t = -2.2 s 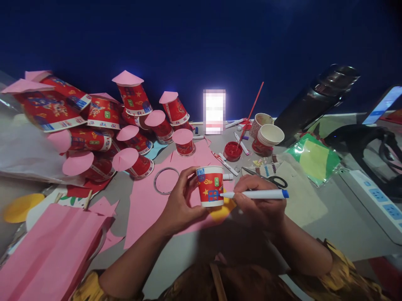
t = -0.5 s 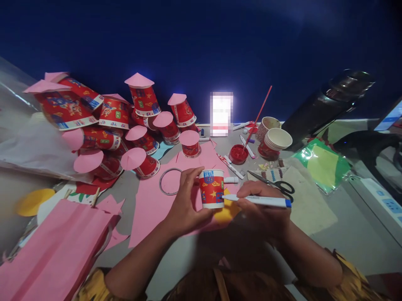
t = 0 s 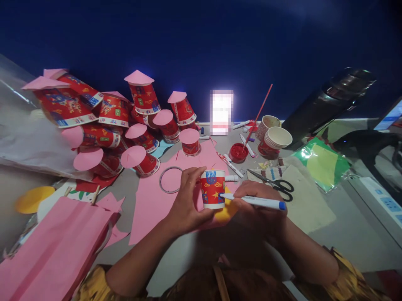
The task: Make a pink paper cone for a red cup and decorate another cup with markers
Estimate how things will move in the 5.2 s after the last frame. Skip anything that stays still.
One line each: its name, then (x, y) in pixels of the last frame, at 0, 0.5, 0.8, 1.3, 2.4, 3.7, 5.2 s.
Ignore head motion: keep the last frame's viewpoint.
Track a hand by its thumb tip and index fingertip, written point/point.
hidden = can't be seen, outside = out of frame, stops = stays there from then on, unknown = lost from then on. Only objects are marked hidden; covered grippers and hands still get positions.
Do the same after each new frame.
red patterned paper cup: (213, 189) (213, 190) (214, 190) (214, 189) (224, 190) (212, 185) (213, 186)
white marker with blue end: (254, 201) (253, 203) (251, 202) (257, 199) (255, 175) (254, 188) (253, 191)
left hand: (211, 208)/(208, 169) (211, 207)/(209, 169) (214, 207)/(210, 170) (210, 208)/(209, 170) (220, 218)/(210, 169) (207, 202)/(206, 168) (205, 205)/(207, 170)
right hand: (234, 197)/(234, 203) (233, 200)/(233, 206) (232, 199)/(234, 207) (237, 195)/(237, 203) (237, 175)/(237, 171) (238, 188)/(236, 191) (236, 192)/(236, 196)

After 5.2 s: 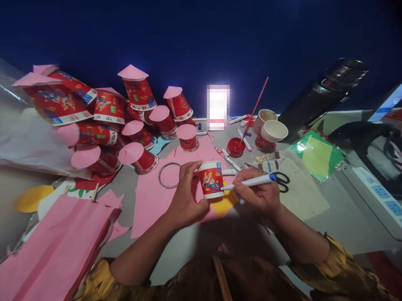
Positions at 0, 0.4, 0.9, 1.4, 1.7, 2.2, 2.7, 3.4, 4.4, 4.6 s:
white marker with blue end: (249, 182) (250, 187) (244, 188) (245, 189) (244, 189) (246, 188) (254, 184) (251, 187) (253, 183) (252, 184)
right hand: (233, 184)/(233, 188) (233, 187)/(230, 190) (230, 188)/(227, 191) (231, 189)/(228, 195) (229, 189)/(227, 196) (232, 189)/(229, 195) (239, 184)/(237, 190) (236, 187)/(235, 193) (237, 183)/(236, 189) (237, 184)/(235, 190)

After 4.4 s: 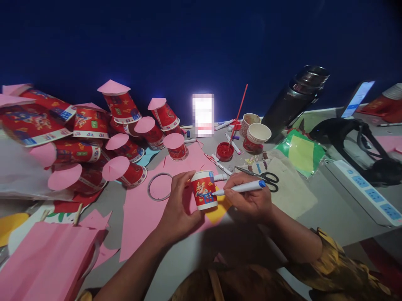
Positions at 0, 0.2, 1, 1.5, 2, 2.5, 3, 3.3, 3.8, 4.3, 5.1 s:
red patterned paper cup: (204, 190) (204, 191) (204, 190) (205, 191) (206, 192) (205, 191) (206, 192) (206, 192) (206, 192) (205, 192) (203, 213)
left hand: (200, 206)/(197, 174) (199, 207)/(198, 175) (196, 209)/(197, 174) (198, 209)/(198, 176) (198, 209)/(198, 176) (198, 209)/(198, 175) (198, 211)/(199, 176) (198, 211)/(199, 176) (197, 210)/(199, 176) (200, 208)/(198, 175) (179, 220)/(205, 179)
right hand: (225, 190)/(225, 196) (225, 190)/(224, 196) (227, 193)/(225, 200) (225, 192)/(223, 198) (224, 193)/(223, 199) (224, 196)/(224, 202) (223, 194)/(222, 199) (224, 196)/(223, 202) (223, 196)/(223, 202) (224, 194)/(224, 199) (220, 188)/(218, 180)

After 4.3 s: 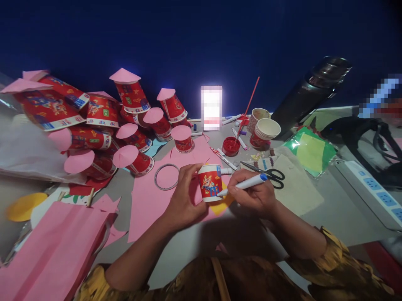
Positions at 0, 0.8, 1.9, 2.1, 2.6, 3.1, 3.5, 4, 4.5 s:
red patterned paper cup: (210, 183) (207, 202) (200, 177) stops
white marker with blue end: (244, 185) (243, 179) (248, 181) (241, 184) (236, 197) stops
left hand: (204, 199)/(204, 166) (185, 207)/(210, 171) (196, 191)/(193, 161) (199, 188)/(194, 161) (200, 189)/(196, 160) (198, 191)/(196, 161) stops
right hand: (230, 186)/(229, 191) (226, 180)/(224, 171) (232, 180)/(225, 177) (226, 183)/(224, 184) (220, 196)/(218, 199) (220, 196)/(217, 199) (218, 197)/(215, 200) (217, 199)/(217, 204) (220, 196)/(219, 201)

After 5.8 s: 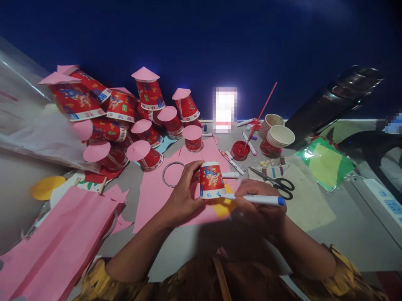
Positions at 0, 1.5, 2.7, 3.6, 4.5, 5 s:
white marker with blue end: (254, 199) (256, 202) (247, 203) (260, 196) (259, 197) (268, 192)
left hand: (209, 197)/(206, 163) (215, 200)/(207, 164) (217, 199)/(208, 164) (212, 199)/(204, 163) stops
right hand: (237, 195)/(236, 202) (233, 197)/(226, 196) (231, 200)/(231, 206) (243, 191)/(241, 197) (242, 193)/(241, 200) (246, 187)/(241, 188)

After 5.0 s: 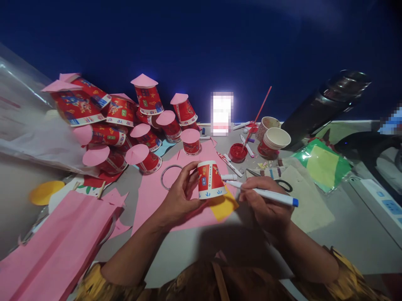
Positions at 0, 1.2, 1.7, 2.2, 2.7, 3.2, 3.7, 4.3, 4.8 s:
white marker with blue end: (264, 193) (258, 200) (249, 203) (247, 203) (247, 205) (257, 198) (265, 197) (258, 203) (256, 203)
right hand: (243, 189)/(238, 190) (236, 197)/(229, 196) (230, 201)/(229, 206) (229, 201)/(229, 207) (229, 201)/(231, 209) (238, 195)/(238, 201) (245, 194)/(243, 196) (240, 201)/(238, 203) (238, 201)/(236, 204)

